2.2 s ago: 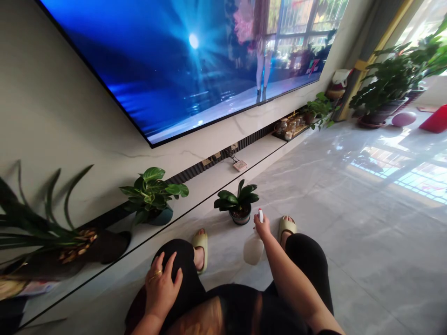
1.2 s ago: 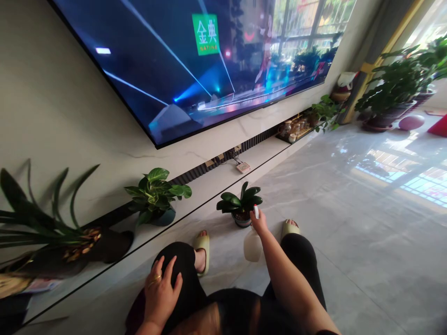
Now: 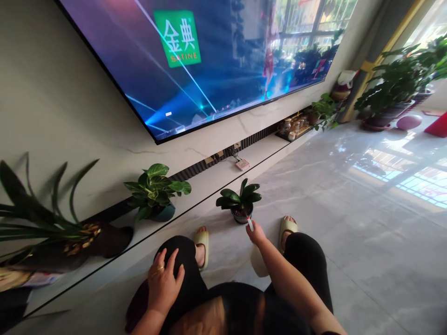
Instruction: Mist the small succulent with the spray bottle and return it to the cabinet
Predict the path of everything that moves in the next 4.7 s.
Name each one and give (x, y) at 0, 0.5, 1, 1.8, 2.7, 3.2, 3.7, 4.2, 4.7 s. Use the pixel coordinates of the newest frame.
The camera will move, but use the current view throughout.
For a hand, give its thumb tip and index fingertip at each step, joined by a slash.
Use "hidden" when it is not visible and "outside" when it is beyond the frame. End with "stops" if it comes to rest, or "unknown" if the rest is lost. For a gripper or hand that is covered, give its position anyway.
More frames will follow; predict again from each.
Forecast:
translucent spray bottle with red nozzle: (257, 250) (261, 257) (259, 259) (258, 261) (255, 258) (257, 262) (254, 259) (257, 263) (254, 260)
right hand: (247, 226)/(249, 228) (251, 231)/(253, 234) (248, 234)/(248, 237) (249, 235)/(250, 237) (249, 240)/(249, 234) (248, 239)/(251, 243) (247, 241)/(246, 233) (248, 240)/(248, 242) (247, 242)/(247, 237)

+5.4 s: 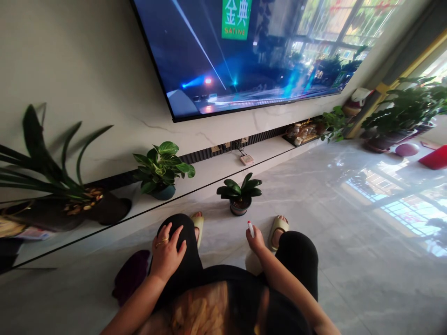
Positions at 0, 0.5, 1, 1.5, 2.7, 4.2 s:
translucent spray bottle with red nozzle: (252, 251) (249, 244) (252, 251) (250, 244) (251, 241) (252, 252)
right hand: (248, 229)/(249, 233) (245, 229)/(244, 224) (245, 230)/(244, 230) (246, 229)/(245, 224) (250, 224)/(251, 221) (245, 230)/(246, 233)

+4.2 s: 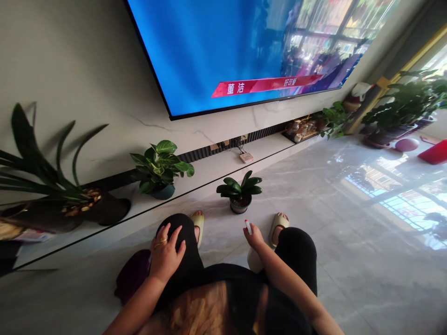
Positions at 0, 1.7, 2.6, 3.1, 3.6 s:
translucent spray bottle with red nozzle: (252, 249) (250, 241) (249, 246) (250, 239) (249, 247)
right hand: (245, 229)/(246, 231) (247, 224)/(246, 221) (246, 221)/(248, 226) (247, 220)/(249, 220) (246, 221)/(249, 226)

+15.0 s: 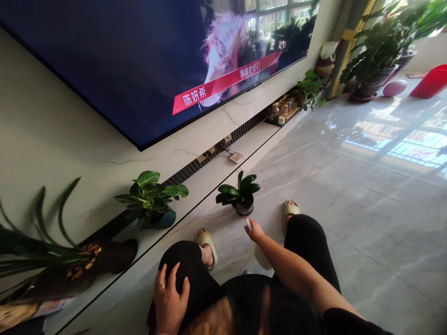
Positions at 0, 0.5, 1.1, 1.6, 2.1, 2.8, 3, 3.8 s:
translucent spray bottle with red nozzle: (258, 248) (256, 240) (260, 243) (253, 235) (258, 245) (260, 242) (259, 244) (261, 247)
right hand: (246, 227)/(246, 225) (247, 221)/(247, 218) (248, 220)/(249, 221) (243, 220)/(242, 216) (246, 223)/(246, 223) (247, 225)/(246, 223) (246, 223)/(245, 221) (248, 222)/(249, 224)

